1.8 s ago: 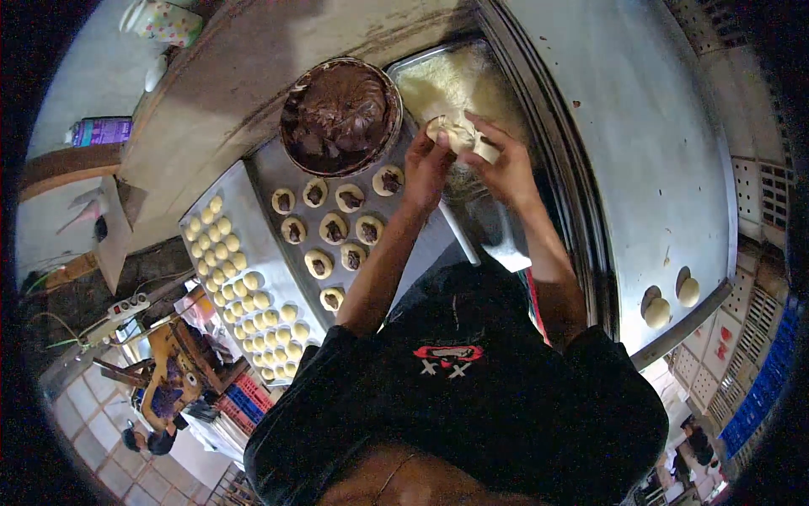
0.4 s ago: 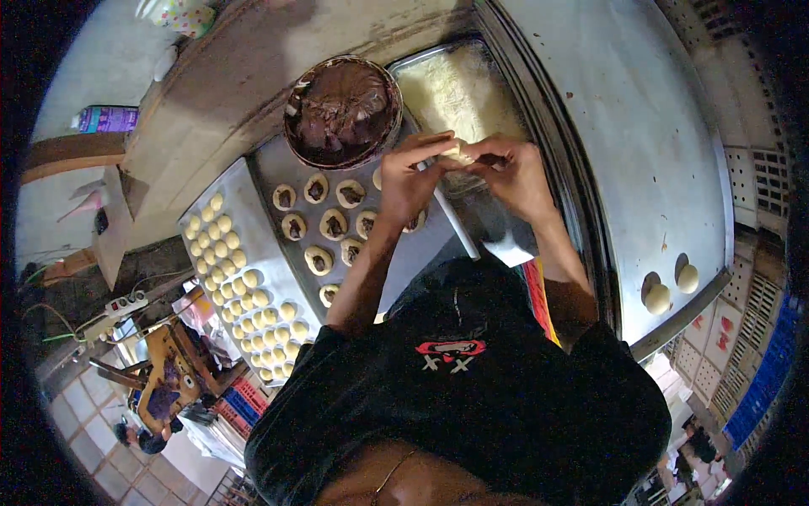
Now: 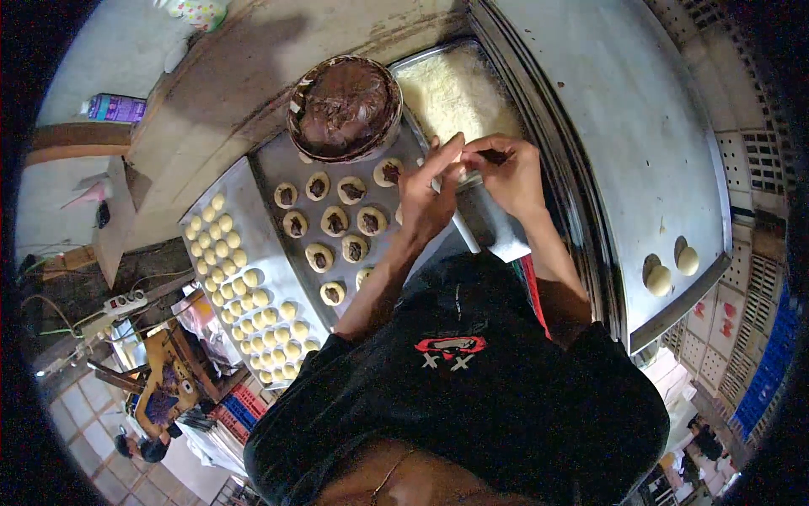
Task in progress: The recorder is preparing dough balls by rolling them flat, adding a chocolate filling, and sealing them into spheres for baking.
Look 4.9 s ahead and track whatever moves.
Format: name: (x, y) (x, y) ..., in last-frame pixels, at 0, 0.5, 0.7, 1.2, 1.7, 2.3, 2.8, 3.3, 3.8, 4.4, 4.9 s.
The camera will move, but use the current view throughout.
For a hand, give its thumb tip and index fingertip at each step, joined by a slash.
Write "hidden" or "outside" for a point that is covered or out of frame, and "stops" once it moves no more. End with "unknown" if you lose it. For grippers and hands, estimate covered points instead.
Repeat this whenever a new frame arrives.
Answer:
filled dough piece: (455, 162) (446, 189) (457, 211) (467, 245) (489, 277) (626, 281) (700, 234) (705, 245) stops
chocolate-filled dough piece: (402, 213) (402, 213) (402, 213) (402, 213) (402, 213) (402, 213) (402, 213) (402, 213) (410, 210) (407, 186) (444, 134)
left hand: (451, 167)/(458, 138) (417, 179)/(447, 172) (440, 179)/(461, 202) (460, 204)/(486, 238) (501, 232)/(510, 250) (633, 289)/(628, 286) (574, 260)/(577, 223) (386, 226)/(375, 211) (402, 211)/(405, 197) (378, 201)/(401, 168) (426, 132)/(438, 127)
right hand: (469, 163)/(467, 148) (458, 196)/(466, 192) (466, 231)/(467, 224) (489, 268)/(485, 256) (513, 300)/(509, 294) (621, 305)/(641, 271) (696, 233)/(706, 226) (719, 276)/(729, 266) (494, 158)/(498, 146) (483, 126)/(486, 116) (462, 125)/(466, 114)

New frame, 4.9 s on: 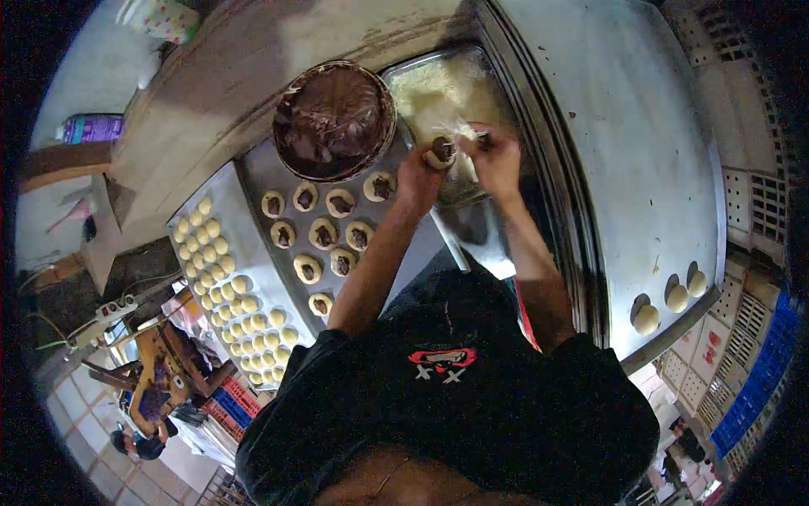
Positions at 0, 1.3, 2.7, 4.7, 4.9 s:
chocolate-filled dough piece: (441, 151) (462, 139) (454, 157) (477, 293) (487, 309)
left hand: (421, 146)/(434, 140) (453, 148)/(452, 133) (445, 167)/(452, 146) (471, 255)/(490, 272) (482, 258)/(503, 267)
right hand: (460, 142)/(466, 130) (470, 147)/(477, 137) (465, 165)/(462, 154) (488, 321)/(484, 314) (507, 332)/(500, 327)

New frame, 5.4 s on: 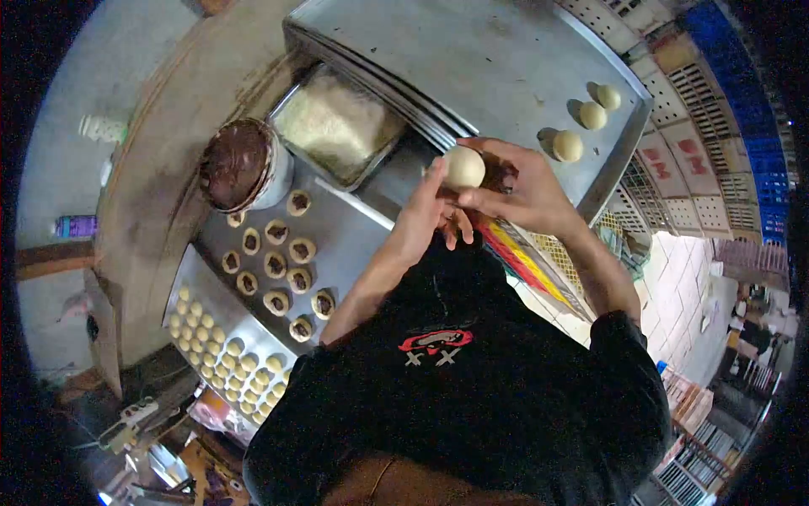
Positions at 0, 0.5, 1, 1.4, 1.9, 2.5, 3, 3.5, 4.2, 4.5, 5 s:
chocolate-filled dough piece: (463, 168) (526, 102) (518, 102) stops
chocolate-filled dough piece: (324, 302) (324, 302) (324, 302) (319, 302) (239, 273) (293, 157) (304, 136) (315, 133) (302, 118) (311, 121) (309, 140)
left hand: (437, 159)/(479, 182) (376, 223)/(357, 200) (347, 328)/(335, 327) (327, 312)/(323, 311) (266, 303)/(252, 267) (294, 169)/(305, 149) (324, 139)/(322, 133) (327, 137)/(326, 126) (302, 127)/(308, 117) (318, 130)/(308, 113) (324, 147)/(322, 136)
right hand: (469, 190)/(468, 148) (520, 108)/(526, 84) (497, 102)/(494, 83) (355, 153)/(351, 142) (334, 134)/(328, 129) (354, 137)/(352, 125) (324, 140)/(319, 124) (334, 138)/(334, 130) (324, 130)/(322, 112) (336, 130)/(336, 119) (329, 148)/(327, 139)

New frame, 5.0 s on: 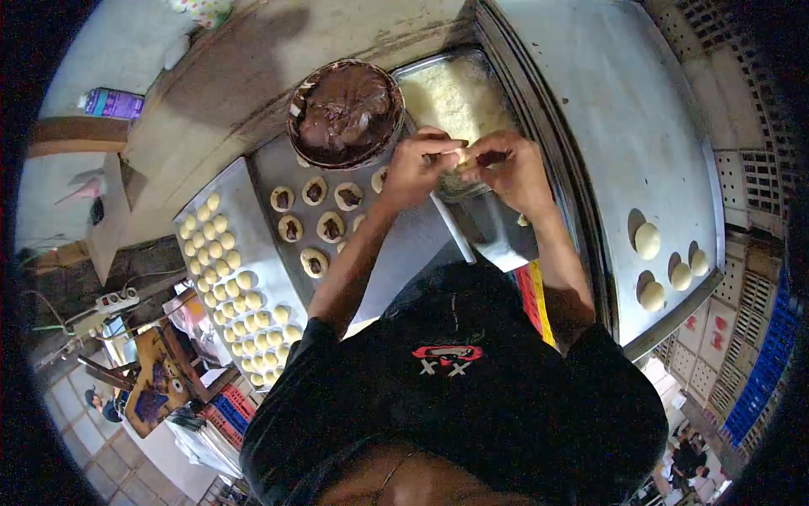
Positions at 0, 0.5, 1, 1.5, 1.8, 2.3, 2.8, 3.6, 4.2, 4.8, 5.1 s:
chocolate-filled dough piece: (461, 157) (450, 169) (437, 202) (415, 250) (416, 268) (445, 282) (593, 277) (679, 216) (676, 227) stops
chocolate-filled dough piece: (326, 299) (326, 299) (326, 299) (326, 299) (326, 299) (326, 299) (326, 299) (326, 299) (326, 299) (361, 236) (425, 163)
left hand: (459, 159)/(461, 144) (446, 163)/(449, 148) (437, 196)/(422, 157) (395, 209)/(426, 228) (411, 222)/(440, 255) (444, 247)/(466, 245) (590, 270)/(596, 296) (363, 288)/(347, 279) (327, 300)/(324, 295) (347, 257)/(364, 202) (408, 157)/(426, 148)
right hand: (467, 168)/(470, 157) (465, 176)/(466, 164) (462, 201)/(450, 193) (424, 272)/(421, 262) (427, 286)/(414, 276) (468, 305)/(455, 299) (585, 301)/(603, 258) (681, 221)/(687, 210) (463, 145)/(462, 130) (484, 148)/(484, 137) (475, 149)/(478, 140)

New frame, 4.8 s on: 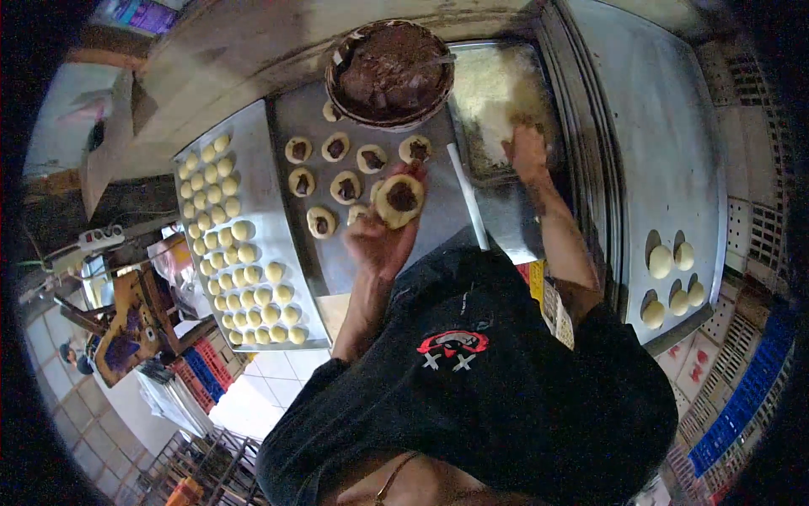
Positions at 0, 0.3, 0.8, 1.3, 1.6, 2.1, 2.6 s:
chocolate-filled dough piece: (399, 200) (465, 142) (482, 114) (490, 117) (510, 117) (514, 111) (509, 131)
left hand: (375, 220)/(401, 166) (447, 131)/(466, 126) (485, 124)/(485, 119) (489, 124)/(496, 108) (502, 126)/(505, 113) (499, 107)/(496, 92) (503, 140)/(505, 110)
right hand: (515, 140)/(516, 130) (507, 139)/(512, 131) (492, 131)/(492, 108) (499, 129)/(503, 119) (514, 128)/(522, 118) (518, 131)/(529, 115) (515, 144)/(517, 131)

